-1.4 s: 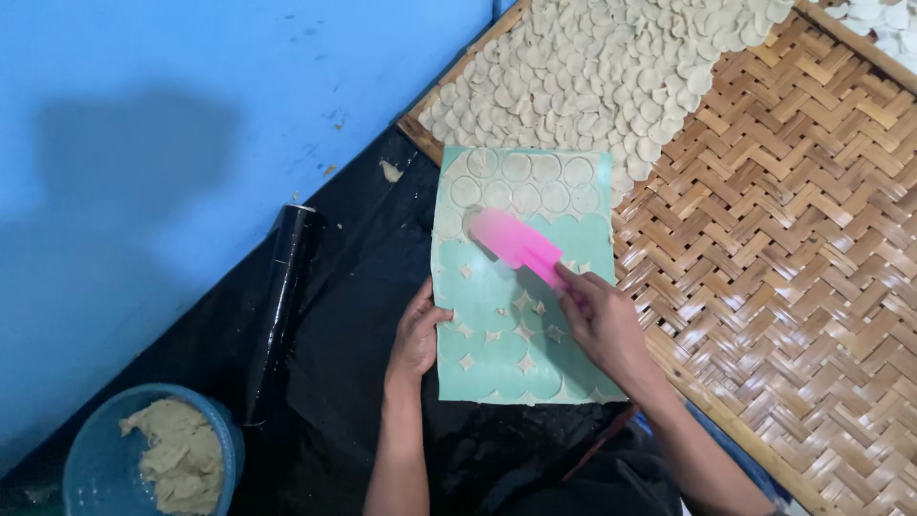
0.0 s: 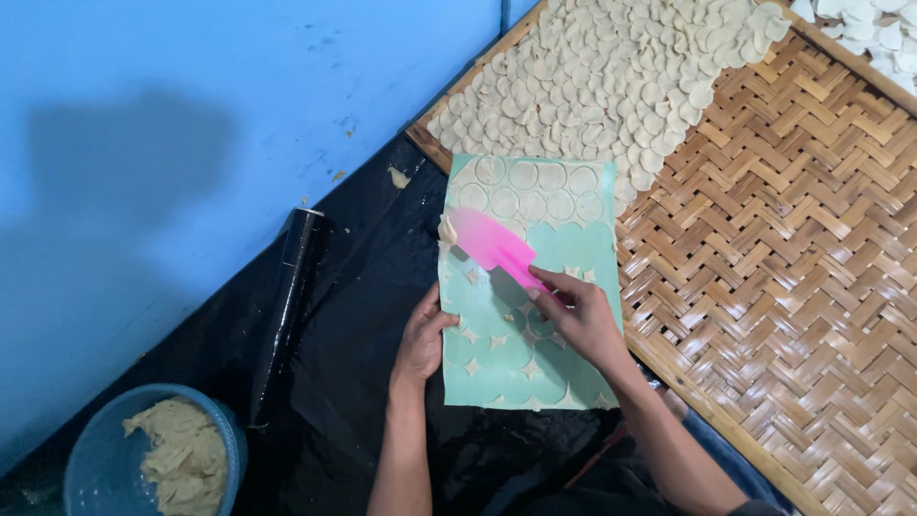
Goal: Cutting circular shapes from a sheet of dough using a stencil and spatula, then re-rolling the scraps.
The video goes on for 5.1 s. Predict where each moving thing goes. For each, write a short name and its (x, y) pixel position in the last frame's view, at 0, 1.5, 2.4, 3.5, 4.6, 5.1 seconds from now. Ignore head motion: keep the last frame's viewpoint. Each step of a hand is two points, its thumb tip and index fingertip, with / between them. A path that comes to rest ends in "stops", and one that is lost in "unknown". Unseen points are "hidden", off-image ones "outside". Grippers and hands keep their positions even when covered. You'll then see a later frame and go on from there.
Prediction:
pink plastic spatula: (502, 251) (529, 301) (766, 116) (549, 288) (528, 313) (572, 261)
round dough disc: (450, 229) (475, 286) (723, 77) hidden hidden hidden
left hand: (454, 319)/(459, 273) (472, 314)/(463, 282) (473, 316)/(463, 281) (470, 311)/(463, 280) (456, 302)/(460, 277) (457, 302)/(459, 279)
right hand: (532, 294)/(531, 270) (564, 337)/(560, 319) (769, 159)/(786, 142) (598, 334)/(587, 305) (569, 353)/(564, 328) (600, 303)/(599, 277)

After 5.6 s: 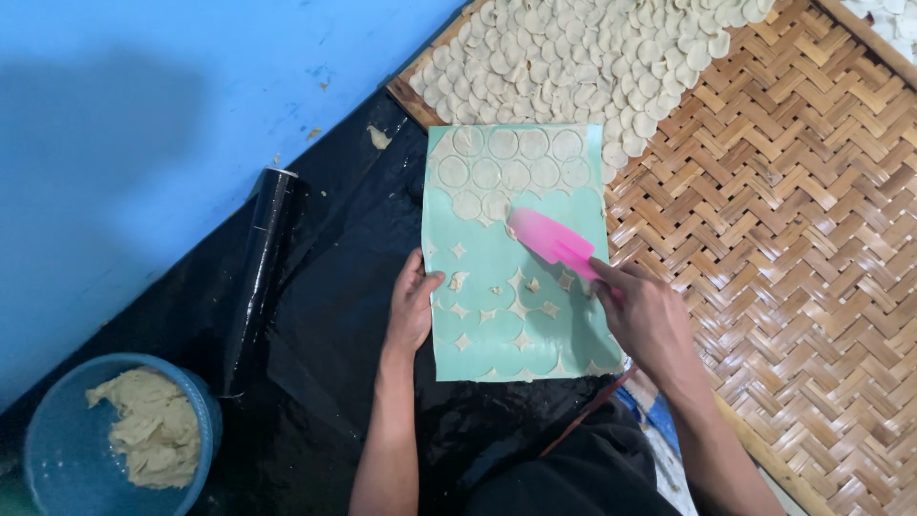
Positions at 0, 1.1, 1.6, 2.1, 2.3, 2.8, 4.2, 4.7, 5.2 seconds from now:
pink plastic spatula: (562, 245) (618, 237) (588, 260) (560, 225) (558, 221) (548, 215) (703, 145) (771, 69) (788, 58)
round dough disc: (496, 205) (496, 205) (496, 205) (496, 205) (496, 205) (497, 205) (664, 106) (738, 30) (762, 12)
right hand: (597, 288)/(590, 263) (642, 278)/(648, 261) (626, 290)/(617, 269) (595, 265)/(591, 244) (592, 261)/(589, 239) (583, 257)/(578, 233) (714, 190)/(714, 182) (771, 103)/(766, 108) (794, 126)/(808, 76)

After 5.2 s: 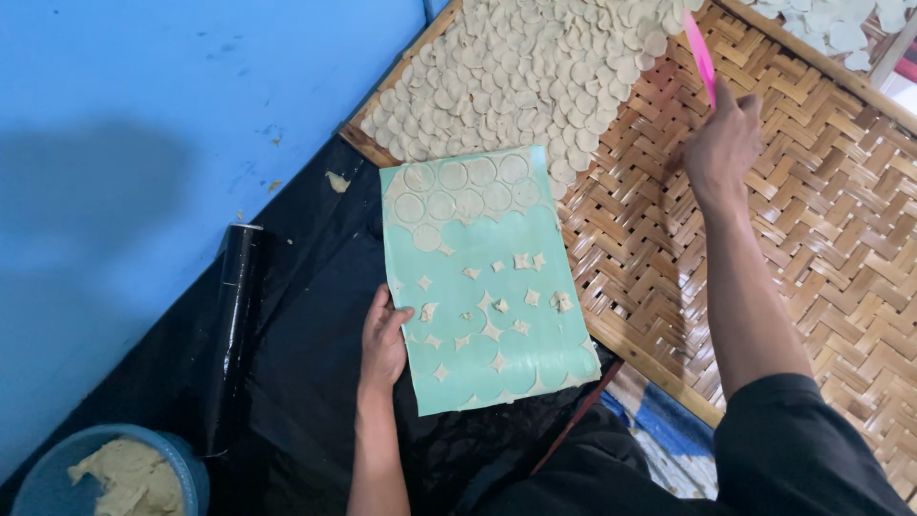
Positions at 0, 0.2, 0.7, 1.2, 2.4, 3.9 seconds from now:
pink plastic spatula: (702, 60) (671, 90) (485, 250) (474, 239) (641, 129) (607, 186)
green plastic sheet with cut dough: (483, 280) (481, 278) (479, 278) (479, 280) (484, 279) (505, 259)
round dough disc: (427, 238) (427, 238) (427, 238) (427, 238) (593, 102) hidden
left hand: (410, 309)/(413, 282) (411, 307)/(410, 282) (407, 302)/(409, 284) (409, 302)/(411, 282) (412, 302)/(415, 279) (429, 281)/(431, 258)
right hand: (717, 121)/(722, 75) (685, 151)/(694, 116) (524, 286)/(515, 259) (514, 274)/(504, 252) (653, 175)/(657, 161) (627, 248)/(634, 218)

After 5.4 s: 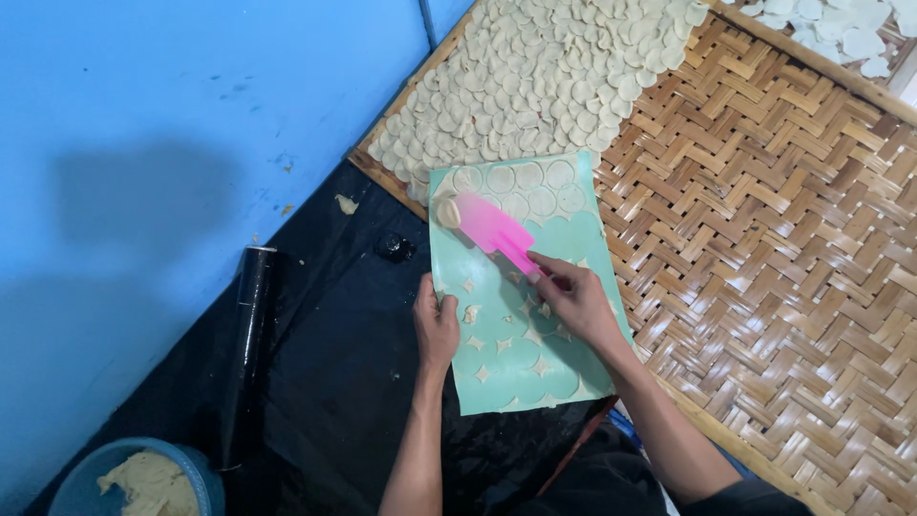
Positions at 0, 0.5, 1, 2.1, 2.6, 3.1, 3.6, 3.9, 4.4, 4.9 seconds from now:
pink plastic spatula: (500, 235) (683, 123) (740, 43) (546, 222) (541, 227) (532, 230) (542, 223) (629, 166) (725, 51) (735, 50)
round dough disc: (449, 212) (646, 80) (712, 6) hidden hidden hidden hidden hidden hidden hidden
round dough disc: (483, 211) (483, 211) (483, 211) (483, 211) (483, 211) (484, 211) (490, 203) (583, 131) (678, 20) (689, 27)
right hand: (533, 277)/(528, 256) (691, 169)/(700, 149) (740, 83)/(749, 70) (578, 266)/(576, 239) (573, 272)/(569, 245) (563, 271)/(561, 248) (580, 269)/(572, 250) (651, 209)/(649, 194) (733, 91)/(742, 78) (743, 94)/(751, 69)

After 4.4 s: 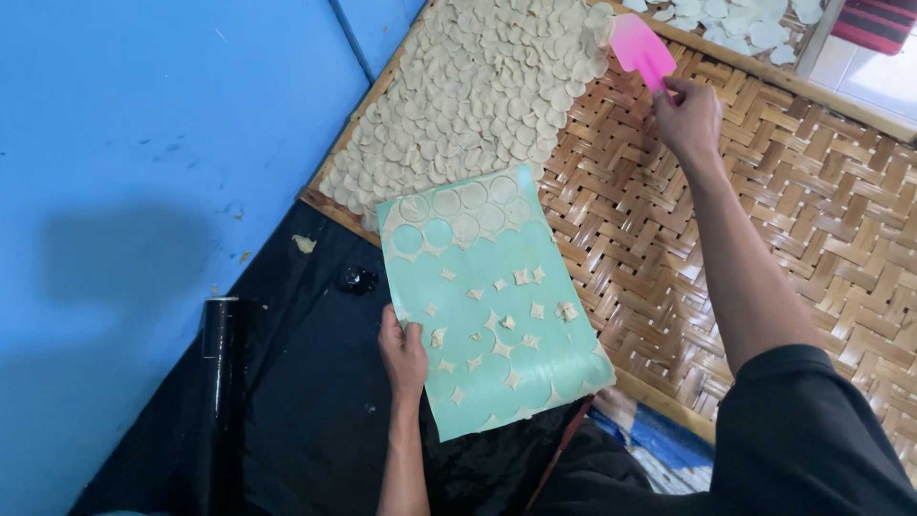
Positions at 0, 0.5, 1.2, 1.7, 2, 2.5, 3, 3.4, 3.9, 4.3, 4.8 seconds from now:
pink plastic spatula: (646, 56) (654, 55) (487, 232) (468, 226) (460, 228) (458, 232) (530, 173) (653, 75) (655, 83) (661, 85) (517, 229)
round dough disc: (414, 209) (414, 209) (414, 209) (414, 209) (414, 209) (408, 214) (489, 145) (620, 29) (621, 27) hidden hidden
right hand: (659, 92)/(667, 79) (669, 94)/(672, 71) (525, 273)/(519, 248) (500, 266)/(497, 239) (496, 267)/(488, 240) (492, 267)/(488, 248) (562, 220)/(556, 204) (662, 116)/(665, 104) (663, 118)/(673, 107) (675, 139)/(681, 112) (550, 269)/(547, 243)

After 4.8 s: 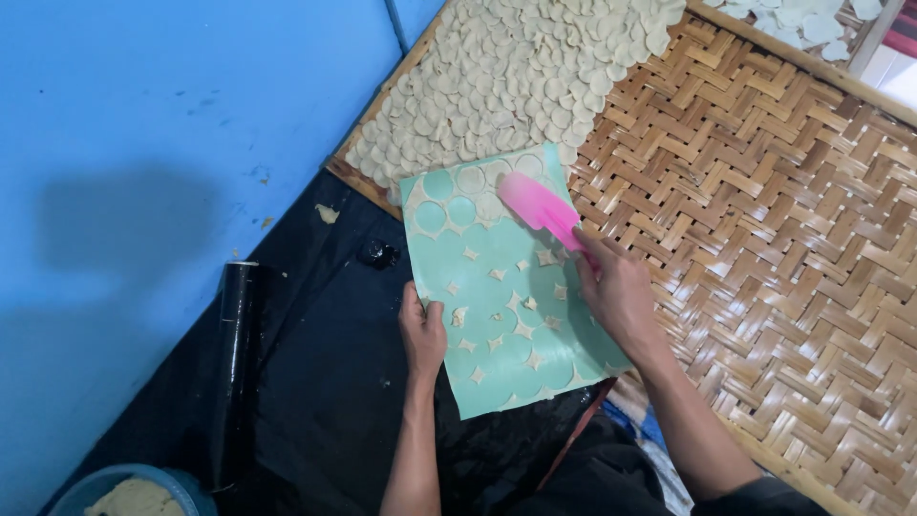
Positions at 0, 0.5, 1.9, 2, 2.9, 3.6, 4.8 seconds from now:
pink plastic spatula: (546, 214) (547, 219) (530, 232) (535, 234) (530, 269) (580, 225) (724, 41)
round dough disc: (489, 206) (489, 206) (480, 215) (485, 216) (479, 257) (521, 200) (687, 16)
right hand: (578, 256)/(576, 230) (581, 260)/(578, 237) (570, 270)/(563, 252) (575, 272)/(567, 254) (573, 302)/(564, 286) (616, 269)/(609, 251) (735, 95)/(745, 56)

